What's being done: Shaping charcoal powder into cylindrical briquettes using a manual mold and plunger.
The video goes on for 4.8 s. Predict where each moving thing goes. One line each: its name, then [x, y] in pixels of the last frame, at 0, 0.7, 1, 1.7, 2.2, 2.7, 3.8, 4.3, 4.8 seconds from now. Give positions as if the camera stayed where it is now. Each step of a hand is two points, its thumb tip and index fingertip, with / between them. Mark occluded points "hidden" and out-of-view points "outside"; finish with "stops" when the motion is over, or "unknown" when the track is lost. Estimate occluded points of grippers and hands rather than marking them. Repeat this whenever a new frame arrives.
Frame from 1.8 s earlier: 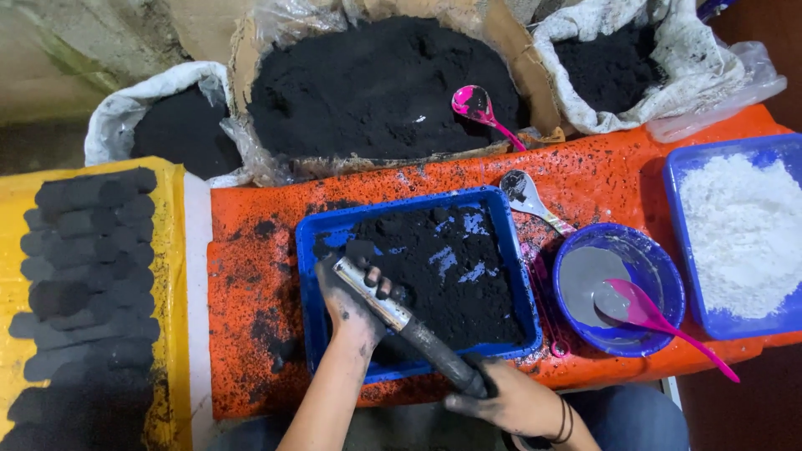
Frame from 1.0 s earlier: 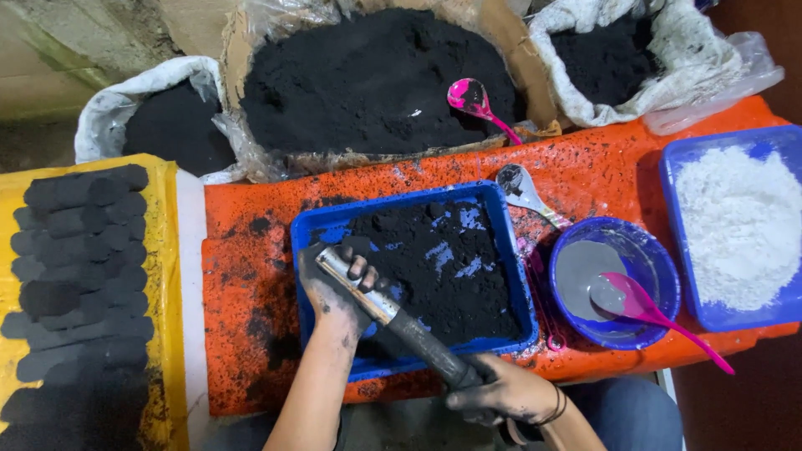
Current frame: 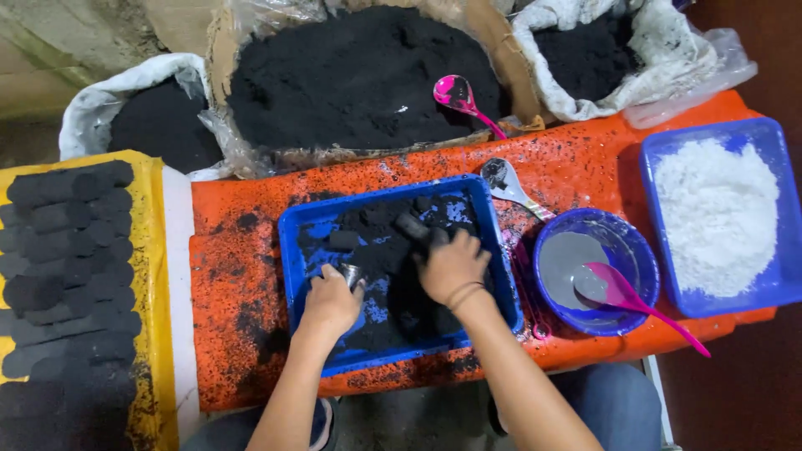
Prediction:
silver metal tube mold: [347, 277] [347, 317] [346, 335] [375, 300] [380, 296] [380, 296] [377, 288] [394, 282] [392, 276]
short black charcoal briquettes: [343, 239] [340, 233] [328, 246] [315, 232] [83, 318] outside hidden hidden hidden
left hand: [361, 284]/[323, 269] [364, 314]/[357, 286] [369, 320]/[358, 285] [351, 300]/[332, 275] [307, 276]/[302, 281] [310, 283]/[297, 284] [370, 316]/[355, 295] [392, 304]/[378, 270] [393, 300]/[378, 276]
right hand: [422, 265]/[439, 241] [348, 256]/[345, 227] [347, 232]/[338, 236] [317, 229]/[324, 221] [117, 320]/[122, 290] [39, 372]/[44, 330] [381, 292]/[387, 281] [405, 268]/[409, 257] [405, 259]/[407, 257]

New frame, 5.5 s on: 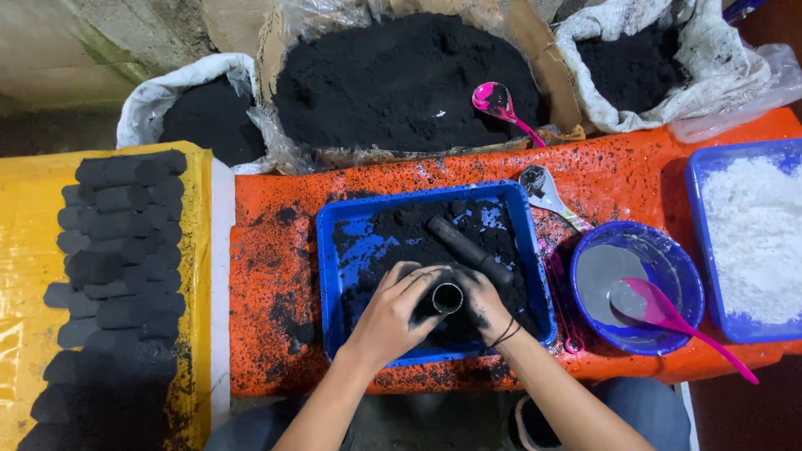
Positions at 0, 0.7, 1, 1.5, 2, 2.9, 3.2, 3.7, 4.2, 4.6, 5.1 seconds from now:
silver metal tube mold: [446, 299] [454, 303] [439, 279] [440, 275] [444, 282] [438, 268] [448, 264] [446, 259] [360, 244] [338, 236] [343, 254]
left hand: [441, 318]/[447, 276] [441, 317]/[450, 280] [436, 300]/[413, 266] [426, 276]/[410, 272] [432, 276]/[429, 277] [429, 299]/[426, 267] [431, 292]/[427, 254] [384, 286]/[389, 275] [372, 273]/[349, 246] [366, 265]/[358, 234] [405, 253]/[401, 233]
right hand: [442, 267]/[441, 265] [446, 301]/[435, 279] [455, 276]/[444, 262] [469, 280]/[468, 265] [451, 286]/[442, 271] [467, 264]/[453, 248] [427, 274]/[434, 238] [443, 262]/[451, 243] [394, 318]/[414, 252] [407, 287]/[393, 268] [442, 274]/[445, 271]

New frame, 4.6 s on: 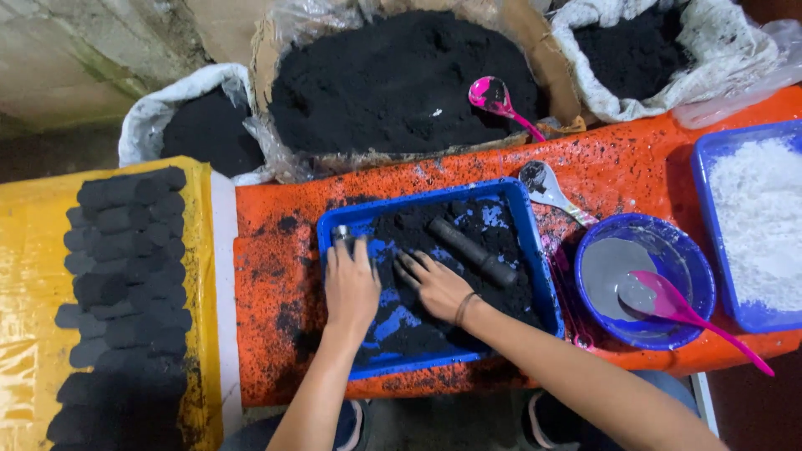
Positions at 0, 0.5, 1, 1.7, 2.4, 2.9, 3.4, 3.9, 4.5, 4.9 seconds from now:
silver metal tube mold: [341, 241] [347, 258] stops
dark plunger rod: [472, 252] [472, 252] [470, 249] [512, 238] stops
left hand: [370, 268]/[361, 238] [408, 254]/[404, 234] [424, 247]/[417, 223] [437, 254]/[434, 229] [429, 273]/[431, 252] [416, 267]/[419, 250] [448, 258]/[441, 232] [436, 274]/[438, 251] [437, 275]/[430, 275] [428, 273]/[426, 267]
right hand: [413, 288]/[398, 270] [447, 273]/[450, 270] [473, 275]/[487, 250] [453, 241]/[455, 215] [459, 286]/[444, 261] [458, 254]/[463, 242] [431, 314]/[443, 247] [455, 269]/[445, 258] [459, 250]/[463, 250] [466, 259]/[472, 264]

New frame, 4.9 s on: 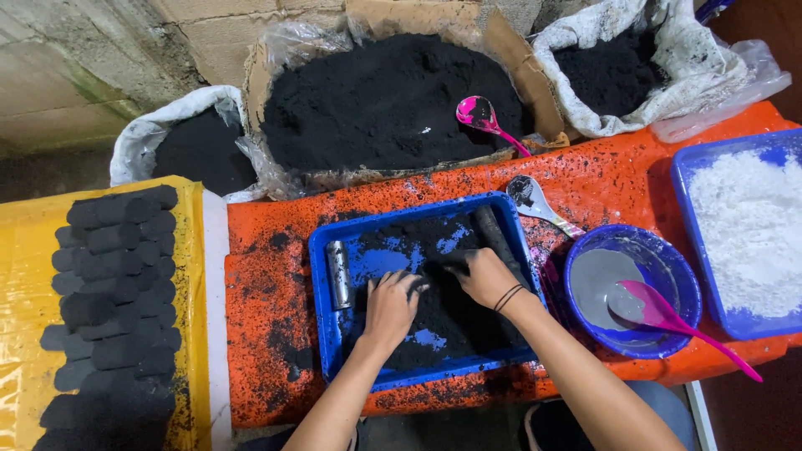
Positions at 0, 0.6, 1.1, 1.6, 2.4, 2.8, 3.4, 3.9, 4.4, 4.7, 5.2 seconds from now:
left hand: [419, 287]/[417, 282] [419, 293]/[412, 286] [387, 271]/[365, 241] [402, 272]/[412, 258] [409, 257]/[410, 248] [405, 276]/[409, 255] [425, 294]/[425, 282] [431, 288]/[411, 267] [400, 299]/[414, 281] [401, 288]/[405, 275] [417, 288]/[419, 286]
right hand: [456, 272]/[462, 277] [405, 254]/[396, 235] [436, 254]/[438, 255] [459, 298]/[453, 284] [446, 271]/[450, 257] [419, 339]/[417, 289] [446, 284]/[451, 266] [442, 290]/[442, 263] [448, 287]/[438, 283] [457, 284]/[433, 255] [443, 258]/[461, 272]

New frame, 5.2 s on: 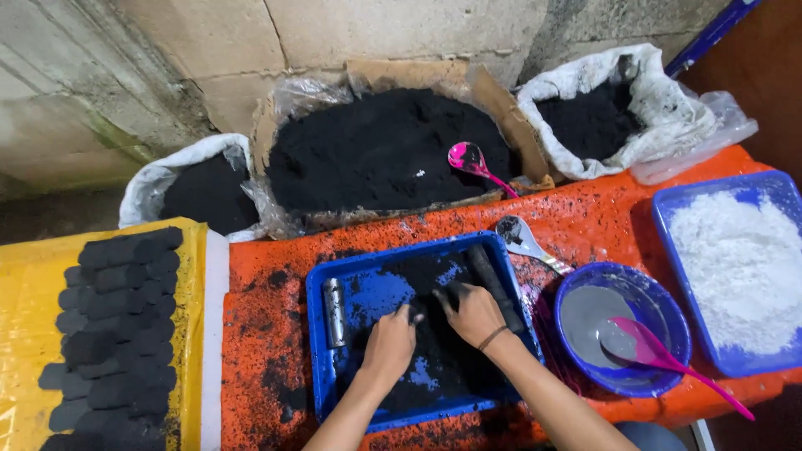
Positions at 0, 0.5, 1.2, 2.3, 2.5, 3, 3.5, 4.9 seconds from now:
left hand: [411, 323]/[413, 321] [424, 336]/[405, 308] [423, 327]/[412, 319] [428, 324]/[419, 310] [430, 329]/[423, 316] [431, 362]/[422, 321] [426, 345]/[428, 339] [408, 337]/[403, 305]
right hand: [436, 293]/[454, 307] [439, 303]/[451, 269] [444, 306]/[451, 310] [470, 356]/[473, 341] [474, 353]/[475, 347] [458, 315]/[466, 322] [453, 327]/[454, 313] [437, 310]/[444, 303]

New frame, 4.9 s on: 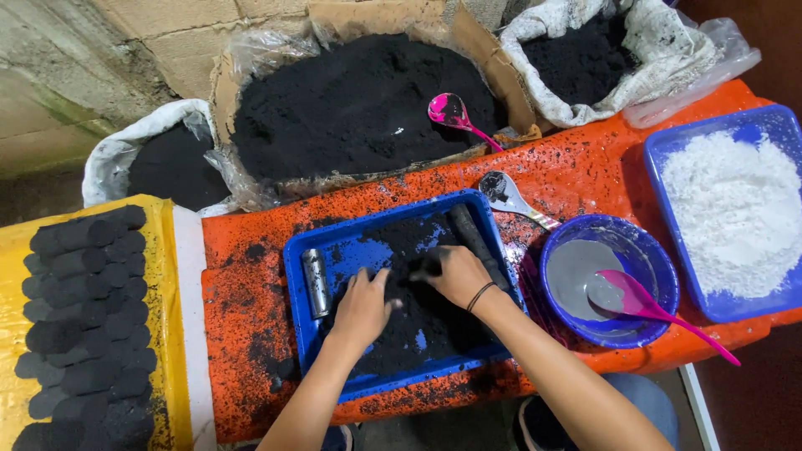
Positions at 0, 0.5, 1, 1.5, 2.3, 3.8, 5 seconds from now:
left hand: [392, 303]/[385, 271] [387, 306]/[390, 290] [400, 291]/[393, 286] [377, 289]/[376, 271] [386, 282]/[384, 270] [401, 261]/[386, 250] [400, 268]/[393, 270]
right hand: [420, 274]/[428, 267] [414, 299]/[415, 301] [432, 270]/[432, 265] [421, 281]/[414, 280] [428, 271]/[432, 275] [423, 258]/[435, 249] [429, 257]/[437, 248]

